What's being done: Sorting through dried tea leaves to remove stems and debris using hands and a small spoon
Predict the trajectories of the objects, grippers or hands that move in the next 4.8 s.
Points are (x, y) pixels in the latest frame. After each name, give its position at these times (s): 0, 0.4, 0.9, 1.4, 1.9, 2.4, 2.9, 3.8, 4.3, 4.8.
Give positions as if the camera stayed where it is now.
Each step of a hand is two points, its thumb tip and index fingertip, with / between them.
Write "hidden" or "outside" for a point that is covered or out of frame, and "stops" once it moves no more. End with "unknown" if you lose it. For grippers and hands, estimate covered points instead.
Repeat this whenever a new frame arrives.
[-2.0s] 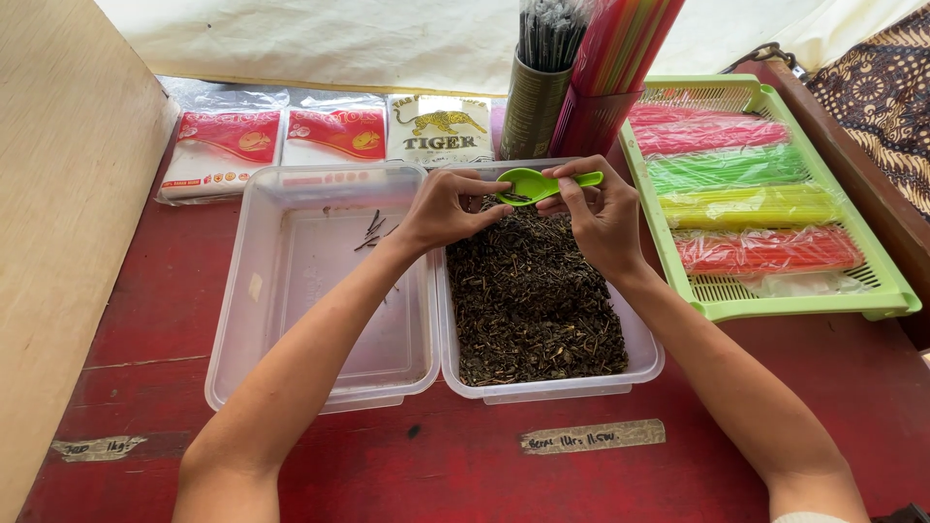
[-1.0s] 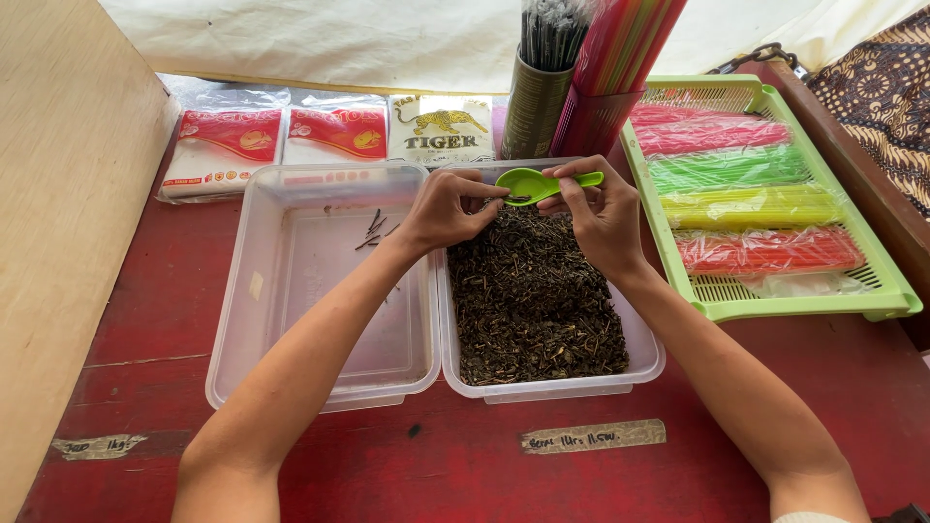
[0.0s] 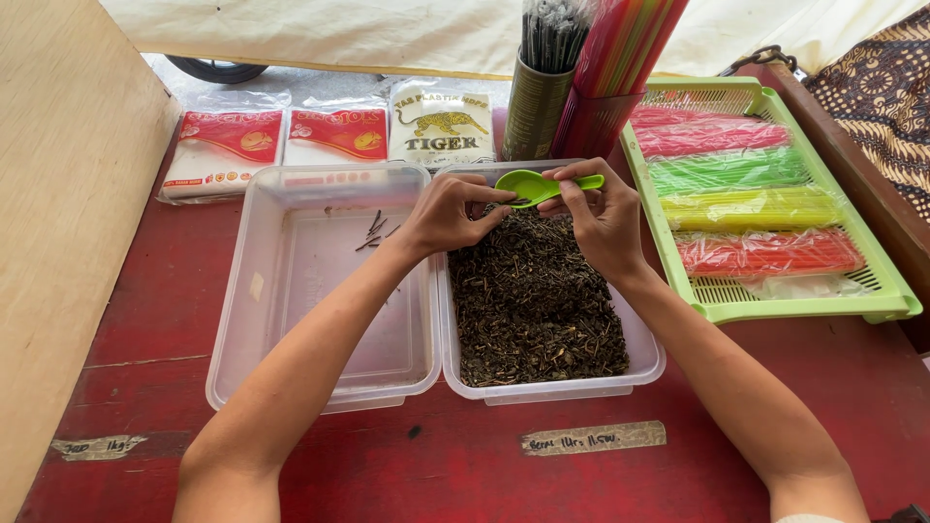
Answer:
small green plastic spoon: (541, 187) (541, 189) (540, 191) (540, 194) (542, 189) (543, 188) (542, 189) (553, 181) (553, 202) (541, 197)
pinch of thin dark tea stems: (520, 200) (519, 200) (514, 190) (521, 207) (519, 200) (521, 202) (515, 195) (505, 182) (505, 181) (495, 169)
left hand: (508, 212)/(517, 200) (508, 207)/(516, 201) (508, 195)/(508, 198) (512, 212)/(512, 203) (501, 205)/(512, 197) (504, 207)/(514, 199) (509, 214)/(517, 199) (499, 191)/(501, 191) (497, 195)/(500, 191) (491, 177)/(495, 174)

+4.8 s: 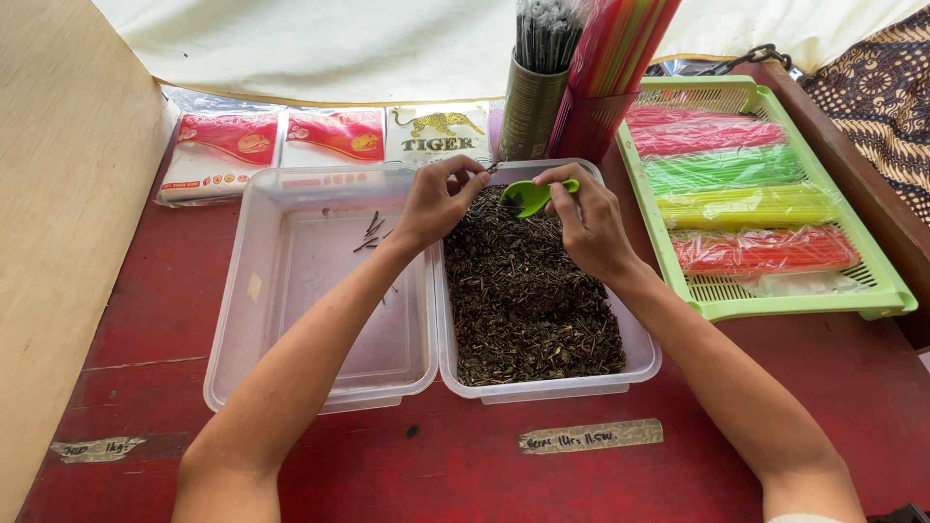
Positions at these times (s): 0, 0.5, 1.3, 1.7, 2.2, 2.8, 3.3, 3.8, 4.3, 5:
small green plastic spoon: (536, 196) (515, 202) (545, 196) (551, 205) (549, 221) (546, 223) (545, 219) (541, 211) (535, 207) (540, 199)
right hand: (560, 187)/(540, 186) (540, 202)/(520, 203) (567, 186)/(549, 192) (573, 180)/(557, 184) (566, 191)/(551, 196) (564, 192)/(549, 198) (562, 190)/(547, 197) (561, 189)/(548, 198) (551, 189)/(541, 197) (574, 168)/(556, 176)

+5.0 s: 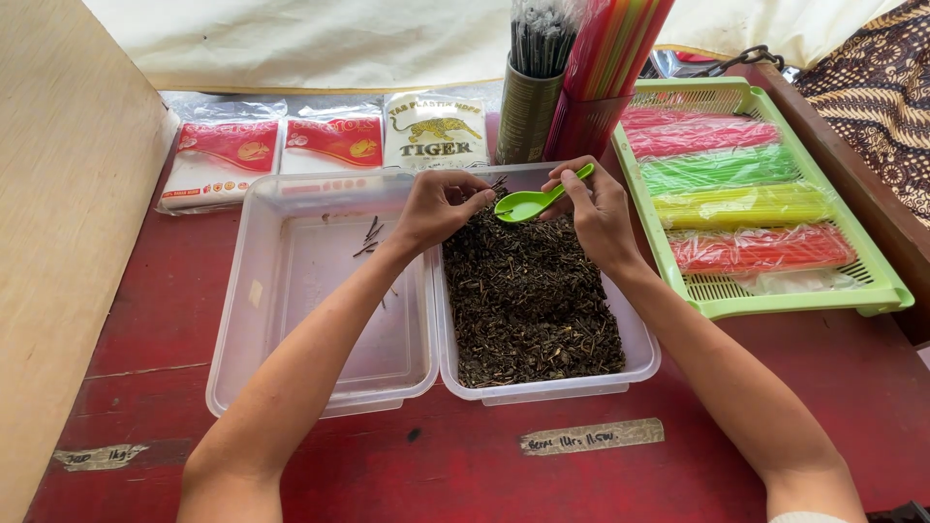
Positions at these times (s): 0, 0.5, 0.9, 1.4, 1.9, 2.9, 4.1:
small green plastic spoon: (538, 200) (543, 188) (542, 187) (542, 188) (543, 188) (533, 198) (560, 179)
pinch of thin dark tea stems: (497, 185) (500, 184) (500, 186) (500, 186) (491, 180) (415, 223) hidden
left hand: (490, 194)/(495, 191) (494, 194)/(497, 185) (494, 195)/(496, 183) (494, 196)/(497, 187) (485, 185)/(489, 182) (405, 226)/(397, 229) (496, 183)/(483, 194)
right hand: (570, 170)/(553, 178) (583, 162)/(563, 170) (581, 163)/(562, 170) (582, 163)/(561, 170) (576, 169)/(557, 176) (563, 173)/(546, 182) (553, 186)/(550, 193)

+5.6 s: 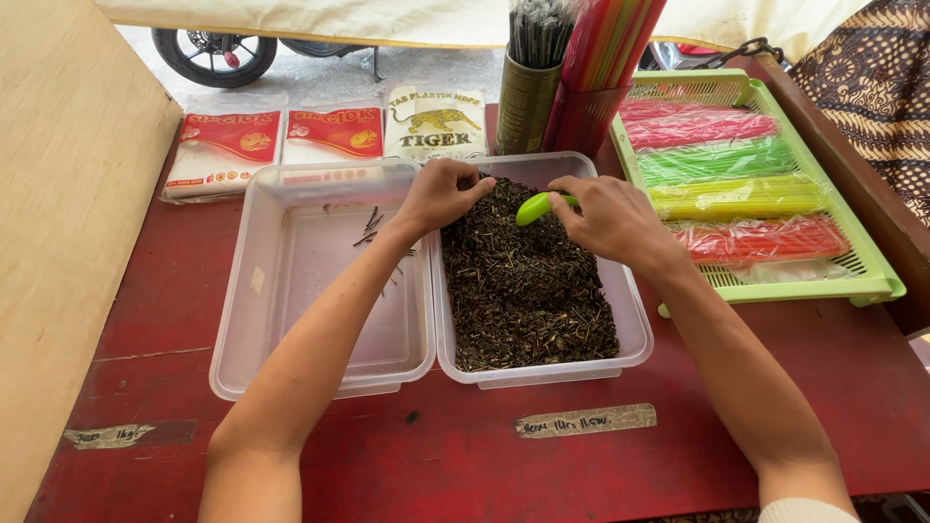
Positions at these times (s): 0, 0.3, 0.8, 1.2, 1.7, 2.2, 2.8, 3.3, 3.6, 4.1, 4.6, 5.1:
small green plastic spoon: (541, 205) (516, 263) (481, 297) (498, 257) (533, 219) (537, 312) (497, 235) (554, 176) (560, 167) (528, 207) (516, 212) (508, 205)
left hand: (489, 181)/(475, 199) (490, 181)/(475, 200) (489, 184)/(472, 200) (490, 184)/(471, 201) (489, 178)/(475, 206) (490, 173)/(471, 205) (485, 156)/(459, 195) (487, 156)/(477, 201) (488, 166)/(483, 188) stops
right hand: (555, 198)/(550, 193) (521, 260)/(527, 265) (490, 305)/(499, 296) (502, 264)/(513, 256) (538, 219)/(551, 217) (541, 317)/(559, 311) (507, 240)/(508, 236) (563, 191)/(567, 160) (577, 167)/(573, 155) (532, 184)/(535, 198) (510, 189)/(519, 206) (497, 195)/(504, 213)

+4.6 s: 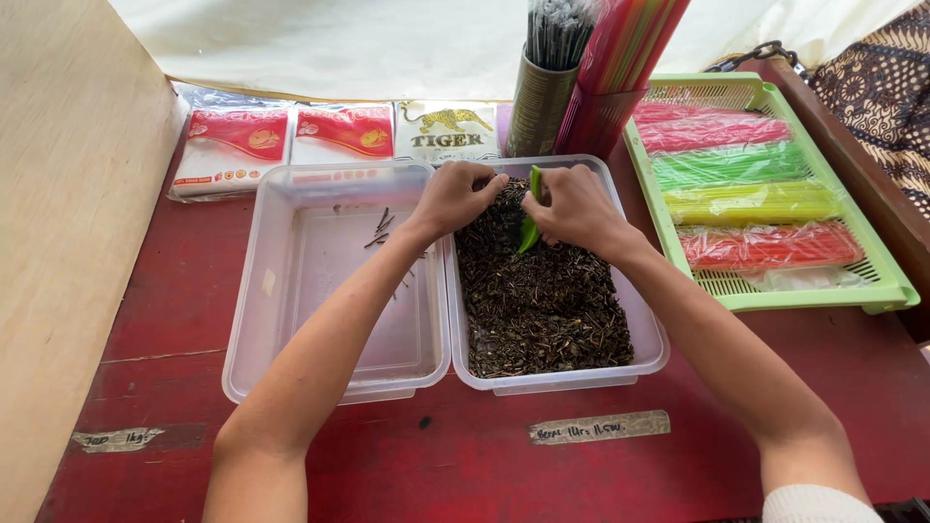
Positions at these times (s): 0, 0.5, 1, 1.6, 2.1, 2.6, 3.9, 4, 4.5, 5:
small green plastic spoon: (532, 215) (525, 208) (552, 171) (577, 183) (586, 258) (579, 187) (568, 193) (565, 193) hidden hidden
left hand: (501, 176)/(493, 199) (503, 173)/(488, 197) (506, 172)/(493, 201) (505, 175)/(492, 202) (504, 177)/(491, 202) (503, 177)/(495, 202) (462, 166)/(469, 158) stops
right hand: (526, 192)/(535, 210) (513, 198)/(520, 216) (568, 141)/(560, 163) (572, 168)/(572, 175) (560, 239)/(591, 254) (585, 158)/(592, 172) (589, 205)/(589, 209) (582, 207)/(585, 212) (565, 209)/(553, 204) (566, 209)/(555, 207)

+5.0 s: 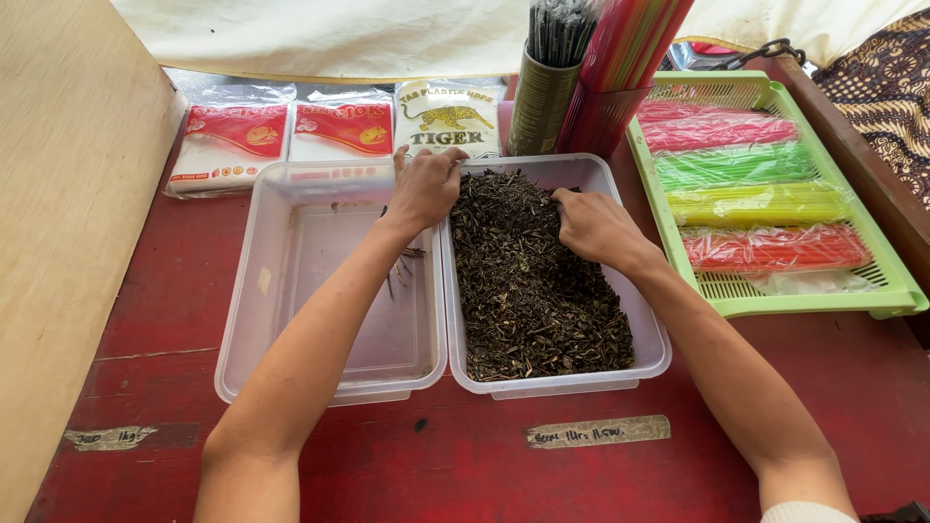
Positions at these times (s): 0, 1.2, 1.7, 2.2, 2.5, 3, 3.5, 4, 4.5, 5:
small green plastic spoon: hidden (567, 211) (567, 209) (565, 213) (517, 196) (530, 206) (519, 173) (483, 176) (492, 192) (518, 209)
right hand: (568, 209)/(557, 207) (554, 205)/(540, 206) (551, 204)/(531, 202) (549, 210)/(528, 206) (546, 197)/(525, 188) (550, 199)/(534, 196) (541, 174)/(521, 156) (497, 180)/(477, 169) (507, 191)/(492, 193) (529, 190)/(516, 197)

